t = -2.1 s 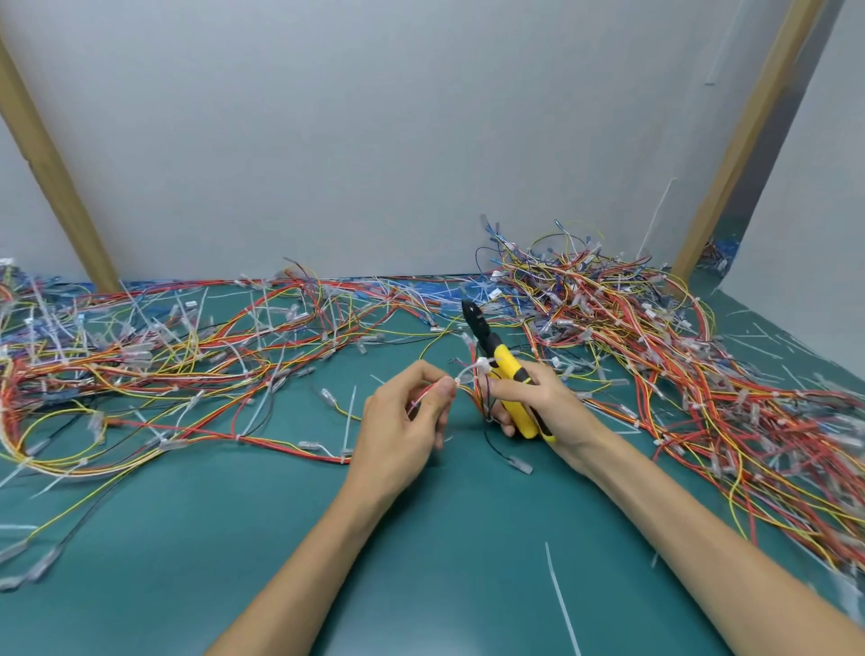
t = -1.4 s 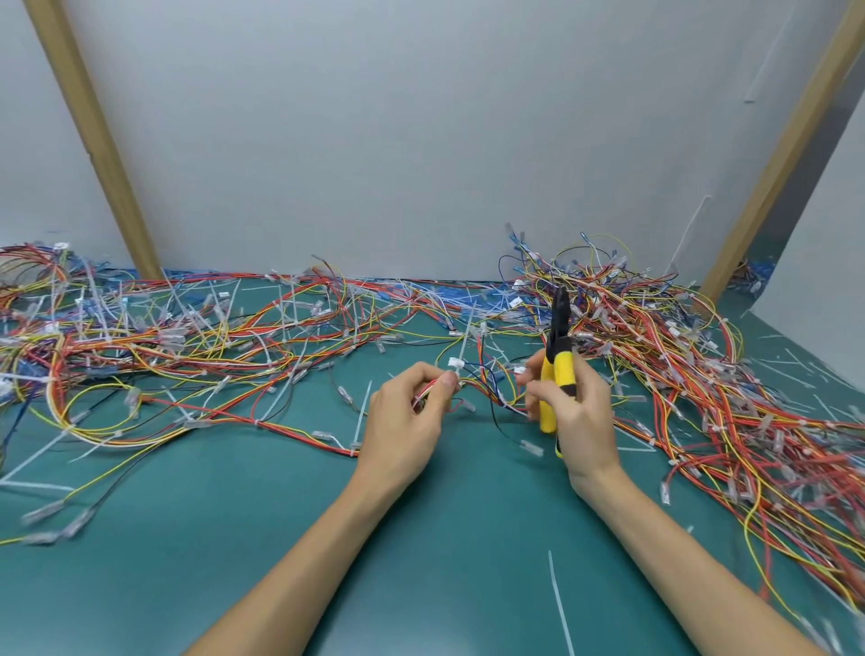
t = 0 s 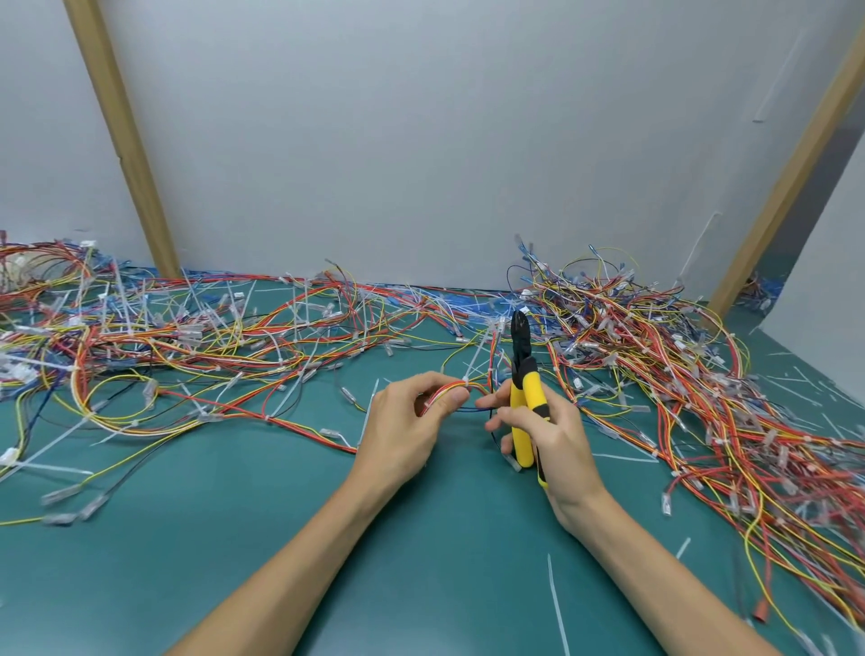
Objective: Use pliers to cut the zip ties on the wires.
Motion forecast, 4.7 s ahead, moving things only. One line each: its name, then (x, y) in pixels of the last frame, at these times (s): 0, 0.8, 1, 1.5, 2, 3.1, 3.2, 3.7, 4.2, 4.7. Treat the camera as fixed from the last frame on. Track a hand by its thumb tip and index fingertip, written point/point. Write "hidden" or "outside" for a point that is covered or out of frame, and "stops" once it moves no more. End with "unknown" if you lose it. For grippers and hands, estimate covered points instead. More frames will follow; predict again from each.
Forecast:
yellow and black cutting pliers: (526, 376) (530, 387) (522, 396) (507, 408) (509, 408) (512, 414) (512, 413) (512, 400) (523, 384) (529, 371)
red, yellow and black wire harness with zip ties: (462, 387) (460, 392) (462, 393) (454, 400) (451, 399) (457, 402) (458, 402) (468, 402) (476, 416) (481, 402)
left hand: (462, 387)/(466, 391) (457, 384)/(467, 397) (455, 389)/(464, 402) (449, 396)/(458, 400) (448, 396)/(457, 402) (453, 399)/(461, 415) (453, 399)/(462, 415) (459, 398)/(467, 408) (469, 428)/(482, 369) (462, 414)/(465, 405)
right hand: (501, 412)/(495, 403) (547, 423)/(548, 374) (541, 428)/(541, 385) (527, 440)/(526, 406) (519, 422)/(528, 411) (525, 433)/(548, 438) (526, 433)/(547, 438) (511, 415)/(537, 425) (487, 409)/(511, 417) (500, 393)/(518, 404)

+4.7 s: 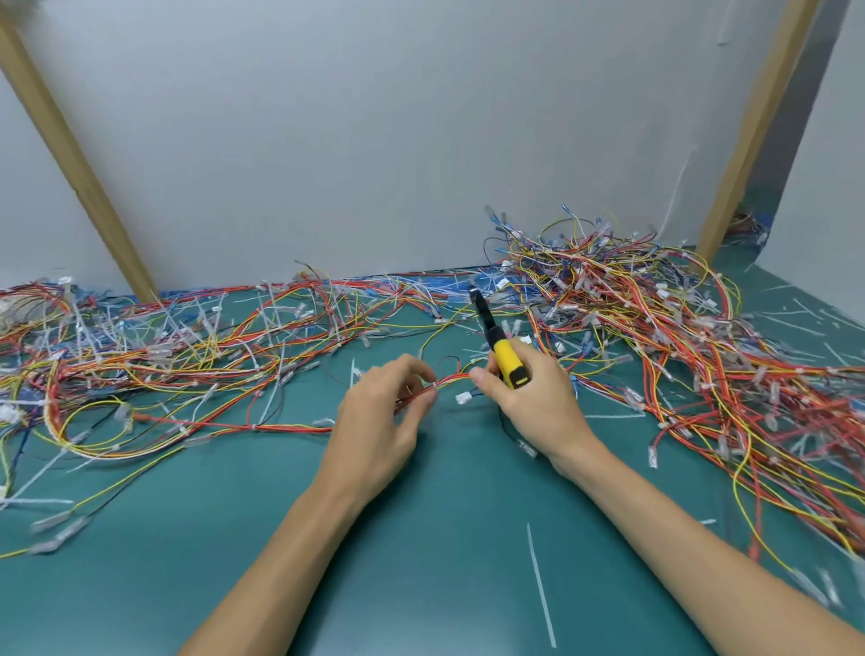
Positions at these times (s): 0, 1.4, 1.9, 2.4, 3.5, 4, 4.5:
yellow and black cutting pliers: (499, 342) (531, 344) (545, 348) (541, 350) (525, 355) stops
left hand: (434, 395)/(435, 386) (416, 388)/(416, 401) (423, 402)/(424, 394) (411, 390)/(428, 392) (424, 388)/(423, 380) (420, 399)/(418, 393) (432, 396)/(416, 411)
right hand: (472, 368)/(492, 377) (500, 345)/(500, 373) (521, 348)/(515, 380) (518, 352)/(517, 385) (505, 359)/(496, 392) (504, 356)/(494, 390) (496, 363)/(493, 392)

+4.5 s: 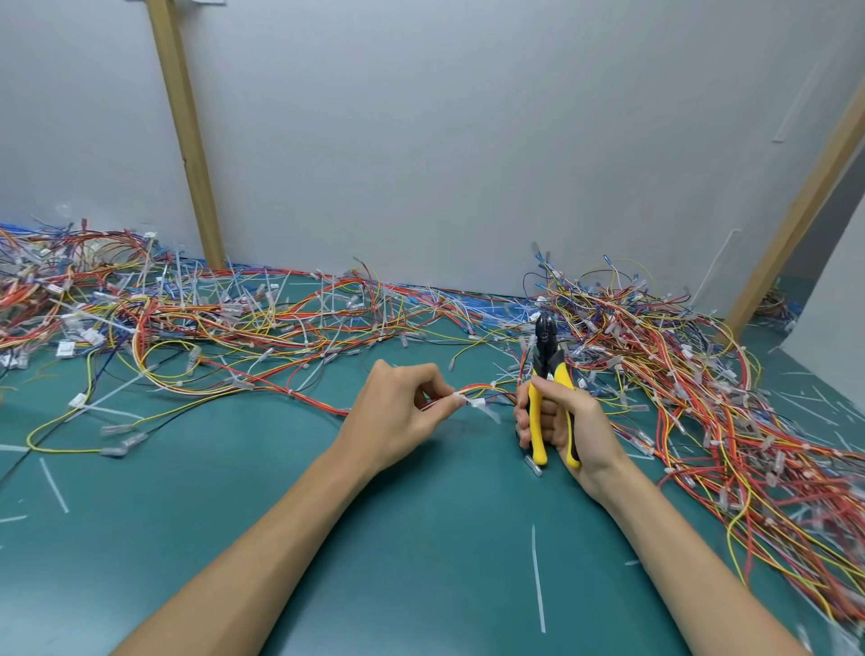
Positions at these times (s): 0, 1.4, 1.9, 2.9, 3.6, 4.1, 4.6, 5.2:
yellow and black cutting pliers: (550, 376) (614, 351) (592, 356) (554, 362) (507, 383) (522, 371) (531, 369) (540, 387)
red, yellow and black wire harness with zip ties: (476, 390) (478, 357) (482, 339) (473, 368) (462, 403) (463, 408) (460, 393) (460, 392)
left hand: (464, 397)/(448, 407) (403, 367)/(390, 357) (419, 325)/(437, 350) (442, 353)/(445, 315) (485, 391)/(469, 408) (484, 405)/(464, 418) (462, 383)/(453, 390) (460, 389)/(455, 392)
right hand: (528, 379)/(519, 405) (573, 351)/(578, 371) (555, 359)/(555, 375) (520, 373)/(526, 396) (490, 403)/(506, 413) (500, 382)/(506, 405) (508, 375)/(507, 394) (551, 413)/(553, 376)

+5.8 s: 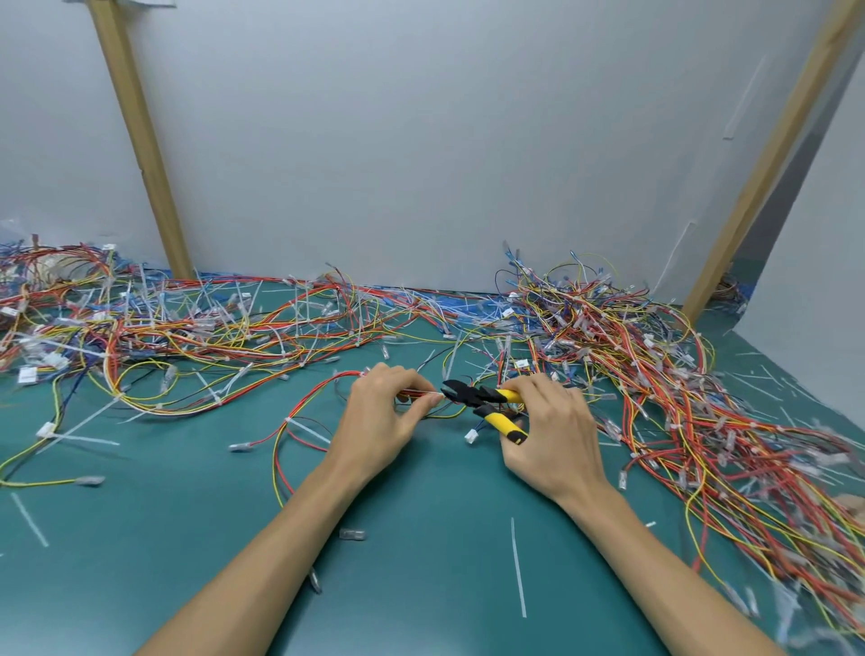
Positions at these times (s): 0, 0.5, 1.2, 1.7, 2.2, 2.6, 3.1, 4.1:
yellow and black cutting pliers: (488, 404) (484, 408) (488, 416) (489, 422) (490, 425) (487, 429) stops
right hand: (507, 425)/(505, 395) (504, 431)/(503, 404) (513, 438)/(505, 410) (518, 441)/(505, 415) (506, 446)/(505, 420) (491, 447)/(509, 440) (496, 451)/(506, 446) (501, 453)/(508, 451)

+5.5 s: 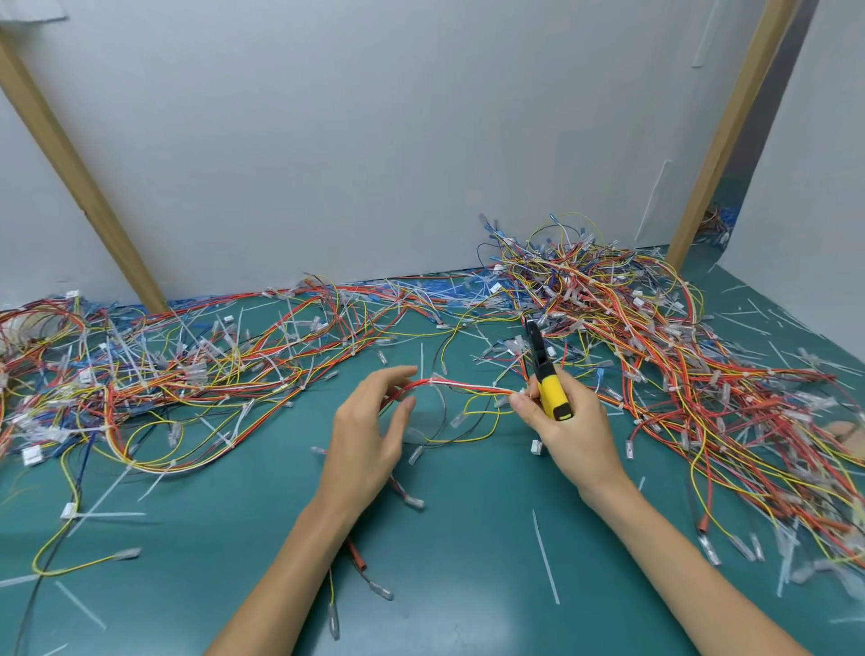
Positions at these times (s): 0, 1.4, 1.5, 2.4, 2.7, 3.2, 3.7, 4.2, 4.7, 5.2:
yellow and black cutting pliers: (545, 373) (552, 377) (552, 377) (546, 373) (520, 392) (514, 398) (515, 388) (477, 388) (509, 387) (519, 372)
red, yellow and black wire harness with zip ties: (459, 387) (464, 410) (466, 412) (468, 419) (465, 423) (463, 422) (457, 418) (444, 422) (464, 429) (465, 418)
left hand: (410, 399)/(416, 371) (405, 420)/(424, 396) (427, 417)/(440, 398) (453, 427)/(447, 421) (437, 411)/(430, 422) (436, 417)/(428, 418) (438, 414)/(438, 414) (455, 422)/(453, 418) (467, 427)/(464, 426) (459, 418)/(459, 417)
right hand: (510, 394)/(530, 401) (521, 402)/(540, 410) (520, 401)/(540, 409) (518, 387)/(536, 406) (503, 406)/(532, 417) (502, 410)/(526, 416) (504, 404)/(516, 390) (456, 410)/(461, 406) (474, 421)/(478, 399) (479, 401)/(491, 390)

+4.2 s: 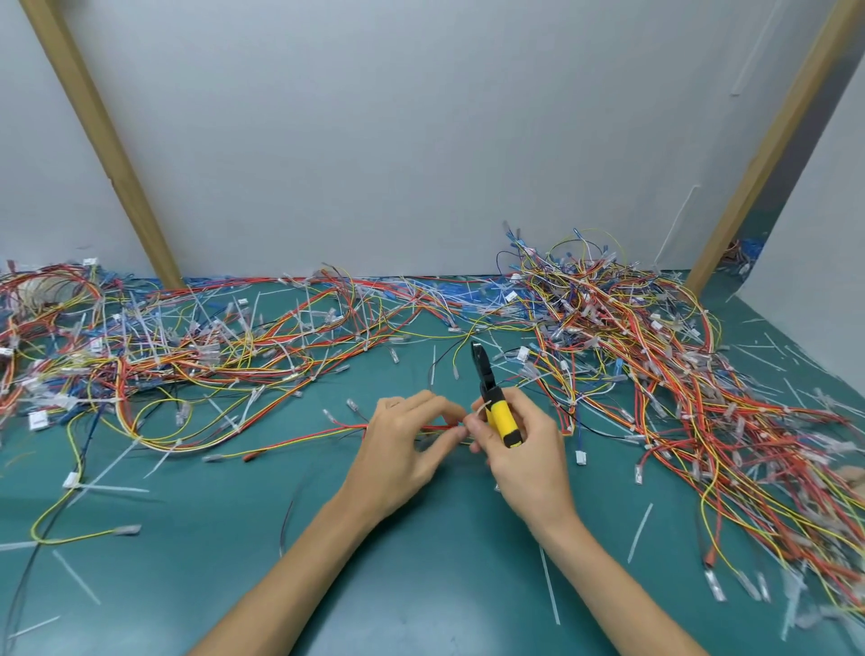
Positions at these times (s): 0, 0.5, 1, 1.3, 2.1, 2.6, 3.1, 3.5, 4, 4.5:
yellow and black cutting pliers: (493, 398) (526, 400) (538, 386) (527, 400) (502, 427) (500, 428) (498, 433) (495, 436) stops
red, yellow and black wire harness with zip ties: (457, 429) (475, 437) (478, 427) (473, 417) (457, 424) (455, 428) (454, 433) (454, 439) (451, 442) (451, 447)
left hand: (467, 429)/(465, 425) (478, 435)/(476, 434) (472, 425)/(471, 424) (448, 410)/(446, 414) (443, 415)/(439, 420) (443, 413)/(442, 419) (443, 416)/(441, 419) (438, 411)/(440, 422) (433, 414)/(435, 430) (435, 416)/(438, 431)
right hand: (469, 417)/(476, 414) (486, 430)/(493, 409) (493, 411)/(508, 401) (513, 416)/(524, 401) (508, 451)/(518, 411) (496, 456)/(514, 415) (483, 460)/(503, 420) (482, 445)/(502, 446) (481, 446)/(503, 457) (482, 449)/(525, 466)

